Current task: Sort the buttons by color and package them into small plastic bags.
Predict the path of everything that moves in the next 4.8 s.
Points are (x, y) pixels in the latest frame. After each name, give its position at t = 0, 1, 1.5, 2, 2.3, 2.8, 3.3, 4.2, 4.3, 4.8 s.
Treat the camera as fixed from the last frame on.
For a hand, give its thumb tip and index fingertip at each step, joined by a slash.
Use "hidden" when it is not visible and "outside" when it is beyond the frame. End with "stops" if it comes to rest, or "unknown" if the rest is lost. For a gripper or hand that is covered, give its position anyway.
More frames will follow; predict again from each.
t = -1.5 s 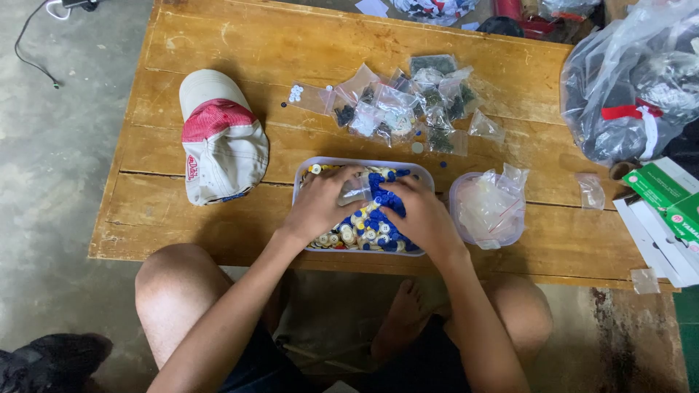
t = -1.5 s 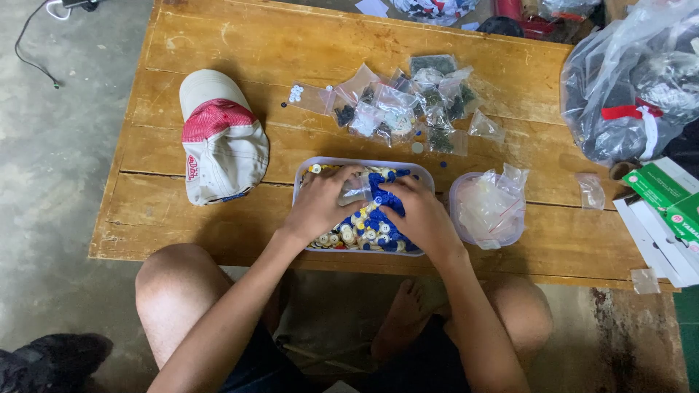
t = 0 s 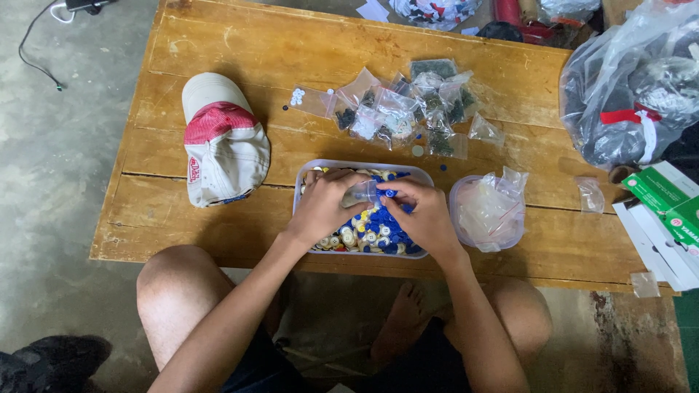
small clear zip bag: (362, 193) (364, 195) (351, 188) (350, 192) (354, 199) (358, 200) (365, 194) (361, 187) (354, 188) (346, 184)
left hand: (368, 207)/(371, 181) (370, 206)/(373, 184) (351, 171)/(360, 180) (359, 163)/(366, 172) (365, 168)/(370, 184) (384, 186)/(387, 188) (383, 212)/(381, 176) (366, 176)/(371, 180) (357, 161)/(370, 176) (354, 172)/(359, 171)
right hand: (385, 199)/(376, 182) (390, 193)/(383, 182) (400, 216)/(402, 202) (398, 219)/(394, 210) (397, 210)/(395, 201) (394, 191)/(390, 180) (388, 192)/(381, 181) (394, 189)/(387, 179) (396, 189)/(390, 180) (400, 224)/(396, 214)

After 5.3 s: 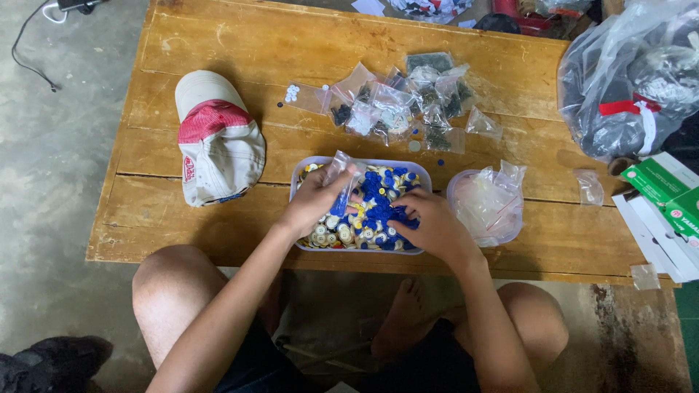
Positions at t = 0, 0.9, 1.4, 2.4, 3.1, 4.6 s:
small clear zip bag: (342, 182) (353, 182) (360, 190) (362, 191) (362, 193) (342, 180)
pinch of blue buttons: hidden (393, 197) (379, 185) (375, 187) (372, 191) hidden
left hand: (357, 162)/(361, 170) (367, 197)/(358, 173) (367, 204)/(366, 174) (369, 206)/(365, 175) (371, 206)/(370, 176) (359, 183)/(362, 175)
right hand: (393, 223)/(390, 205) (397, 200)/(392, 191) (383, 186)/(380, 175) (382, 191)/(367, 178) (379, 190)/(368, 180) (381, 203)/(376, 184)

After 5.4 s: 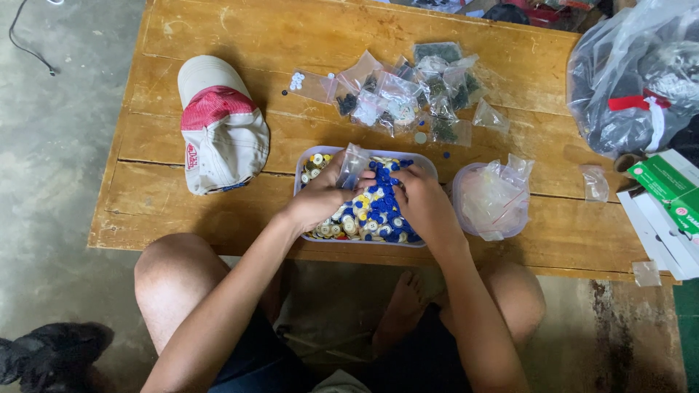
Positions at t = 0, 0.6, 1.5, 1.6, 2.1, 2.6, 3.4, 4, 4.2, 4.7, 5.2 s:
small clear zip bag: (352, 170) (346, 168) (349, 175) (349, 174) (349, 172) (356, 168) (370, 182) stops
left hand: (359, 193)/(363, 153) (357, 174)/(368, 162) (347, 142)/(371, 172) (346, 141)/(371, 171) (343, 141)/(370, 167) (374, 165)/(370, 151) (388, 196)/(379, 166) (388, 193)/(378, 165) (389, 192)/(378, 167) stops
right hand: (396, 186)/(391, 176) (384, 191)/(376, 176) (388, 184)/(381, 177) (390, 178)/(382, 171) (400, 174)/(396, 165) (400, 166)/(396, 157) (391, 171)/(387, 162) (398, 187)/(379, 171) (395, 186)/(376, 171) (391, 180)/(381, 171) (386, 187)/(381, 173)

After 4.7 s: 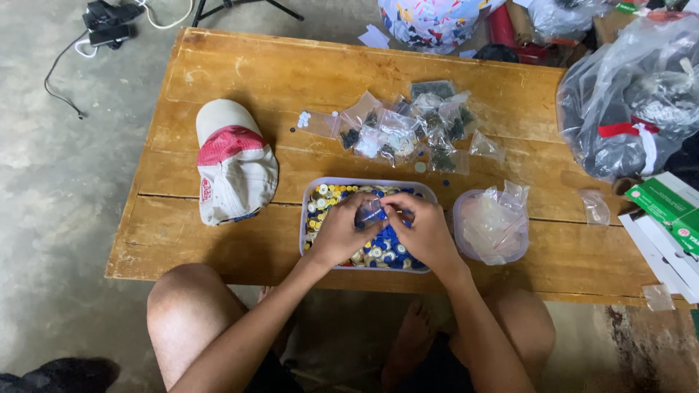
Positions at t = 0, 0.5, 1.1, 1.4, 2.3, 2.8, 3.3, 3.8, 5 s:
small clear zip bag: (370, 211) (369, 211) (373, 213) (372, 210) (386, 201) (384, 204) (382, 202) (358, 193) (359, 201)
left hand: (385, 222)/(378, 199) (384, 221)/(378, 201) (388, 222)/(383, 199) (388, 221)/(380, 193) (377, 209)/(387, 198) (384, 214)/(387, 211) (385, 222)/(384, 173) (361, 192)/(364, 178) (379, 217)/(374, 190)
right hand: (388, 209)/(379, 201) (383, 216)/(379, 202) (390, 209)/(382, 197) (386, 206)/(384, 197) (411, 203)/(418, 182) (406, 208)/(418, 176) (395, 210)/(405, 174) (397, 217)/(398, 209) (380, 217)/(380, 205)

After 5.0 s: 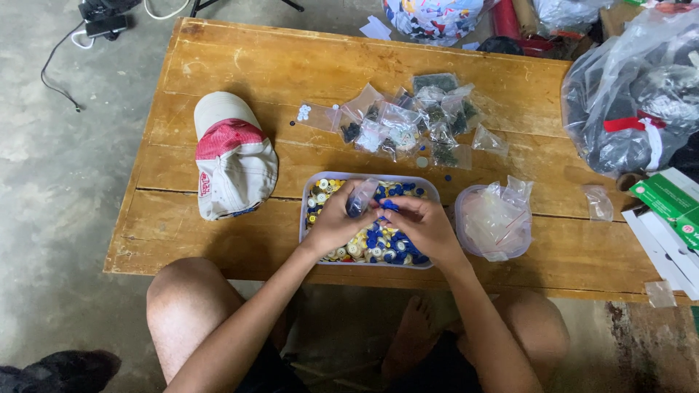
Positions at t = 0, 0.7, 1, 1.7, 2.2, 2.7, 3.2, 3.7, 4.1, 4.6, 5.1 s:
small clear zip bag: (362, 198) (359, 198) (361, 197) (363, 200) (363, 197) (355, 193) (358, 196) (361, 197) (366, 198) (373, 207) (356, 197)
pinch of blue buttons: (389, 205) (381, 203) (385, 205) (386, 205) (384, 205) (383, 203) (390, 199) (396, 194) (394, 192) hidden hidden
left hand: (382, 214)/(377, 186) (377, 208)/(375, 188) (380, 211)/(378, 193) (383, 209)/(378, 193) (384, 208)/(379, 192) (378, 198)/(372, 184) (382, 203)/(373, 190) (358, 175)/(375, 177) (382, 197)/(385, 196) (394, 219)/(386, 189) (352, 170)/(367, 185)
right hand: (382, 214)/(383, 202) (384, 210)/(378, 200) (384, 212)/(381, 201) (388, 209)/(383, 199) (390, 213)/(382, 198) (390, 204)/(383, 194) (384, 212)/(384, 198) (398, 200)/(398, 187) (398, 198)/(399, 188) (404, 200)/(388, 191) (392, 215)/(391, 203)

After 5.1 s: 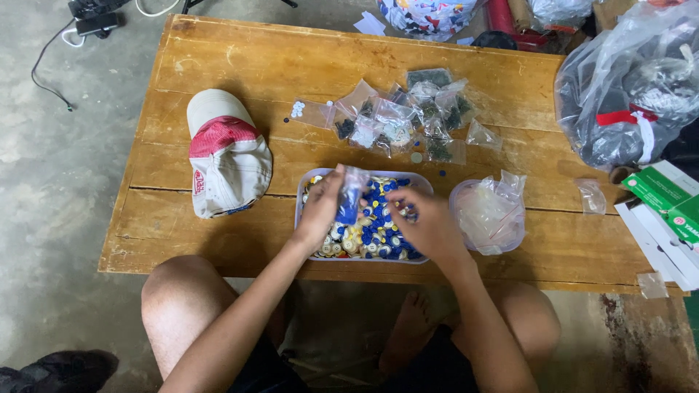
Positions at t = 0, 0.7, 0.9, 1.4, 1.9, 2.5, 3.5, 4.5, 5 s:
small clear zip bag: (351, 194) (348, 190) (348, 191) (351, 190) (359, 194) (363, 199) (361, 210) (367, 217) (363, 210)
pinch of blue buttons: hidden (380, 218) (380, 221) (380, 223) (388, 191) (391, 193) (386, 202) hidden hidden
left hand: (346, 167)/(361, 182) (353, 173)/(350, 169) (362, 180)/(349, 171) (366, 194)/(363, 189) (376, 202)/(365, 194) (376, 206)/(368, 195) (372, 217)/(365, 200) (376, 227)/(371, 210) (379, 213)/(373, 203)
right hand: (387, 211)/(386, 200) (380, 228)/(377, 210) (378, 230)/(378, 212) (374, 227)/(377, 220) (384, 198)/(389, 190) (386, 197)/(392, 189) (381, 207)/(379, 195) (388, 212)/(382, 204) (394, 202)/(395, 194)

